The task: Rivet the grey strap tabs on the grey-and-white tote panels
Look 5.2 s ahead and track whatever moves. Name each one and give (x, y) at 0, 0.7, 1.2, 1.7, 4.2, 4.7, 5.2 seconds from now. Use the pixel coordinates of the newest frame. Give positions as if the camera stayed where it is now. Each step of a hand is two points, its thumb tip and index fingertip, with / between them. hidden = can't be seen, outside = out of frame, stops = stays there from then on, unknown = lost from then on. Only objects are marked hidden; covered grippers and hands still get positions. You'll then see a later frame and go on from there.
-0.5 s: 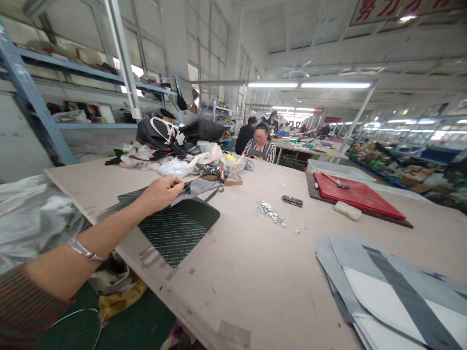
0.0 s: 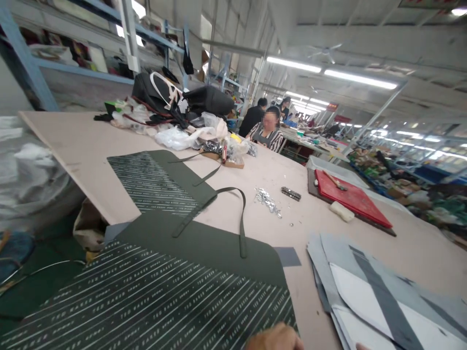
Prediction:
green tote panel with grey-and-white back: (168, 292) (200, 299) (194, 343) (182, 338) hidden hidden (196, 253)
white-handled hand tool: hidden (271, 315) (253, 305) (251, 301) hidden hidden (277, 231)
round metal snap fastener: hidden (245, 303) (232, 304) (231, 302) hidden hidden hidden
left hand: outside (206, 244)/(212, 227) (225, 263)/(223, 256) (233, 261)/(232, 256) unknown

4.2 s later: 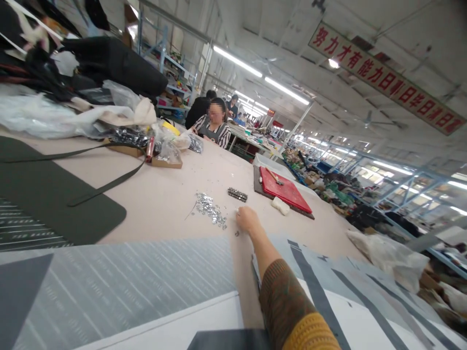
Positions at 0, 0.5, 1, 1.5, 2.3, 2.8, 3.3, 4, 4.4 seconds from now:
white-handled hand tool: hidden hidden (213, 265) (133, 337) (128, 326) (132, 313) (162, 326) (153, 323) (113, 346)
right hand: (235, 218)/(239, 214) (232, 218)/(235, 212) (187, 256)/(191, 267) (118, 345)/outside (115, 337)/outside (119, 330)/(122, 328) (204, 256)/(196, 270) (191, 262)/(186, 274) (170, 268)/(154, 288)

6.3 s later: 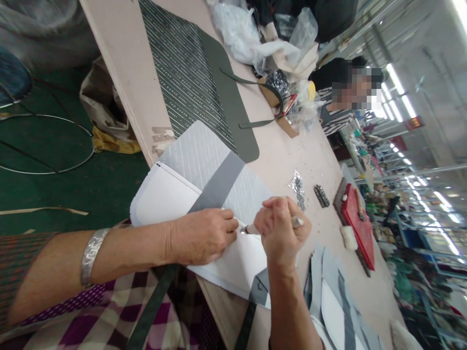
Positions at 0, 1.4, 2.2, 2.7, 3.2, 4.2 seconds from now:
green tote panel with grey-and-white back: (208, 206) outside (368, 302) stops
white-handled hand tool: (271, 226) outside (336, 276) (287, 244) stops
small metal washer: (242, 229) outside hidden hidden hidden hidden
right hand: (284, 202)/(268, 213) outside (342, 280)/(336, 283) (323, 219)/(315, 220) (314, 184)/(317, 183) (317, 180)/(318, 180)

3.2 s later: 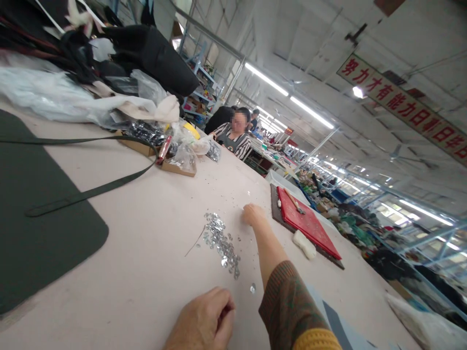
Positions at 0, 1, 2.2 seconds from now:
left hand: (225, 315)/(229, 324) (225, 319)/(233, 321) (237, 282)/(238, 283)
right hand: (240, 215)/(243, 211) (240, 208)/(243, 207) (234, 279)/(230, 274)

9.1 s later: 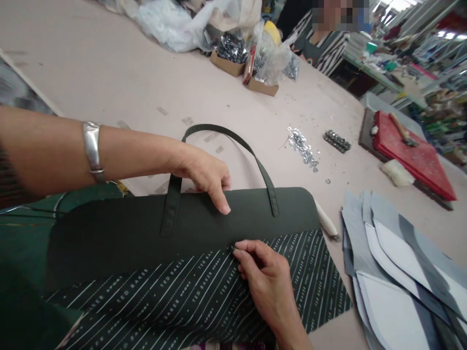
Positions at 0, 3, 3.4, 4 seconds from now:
green tote panel with grey-and-white back: (191, 267) (198, 199) stops
right hand: (237, 250)/(232, 251) (322, 182)/(326, 183) (318, 175)/(311, 187) (236, 203)/(235, 211)

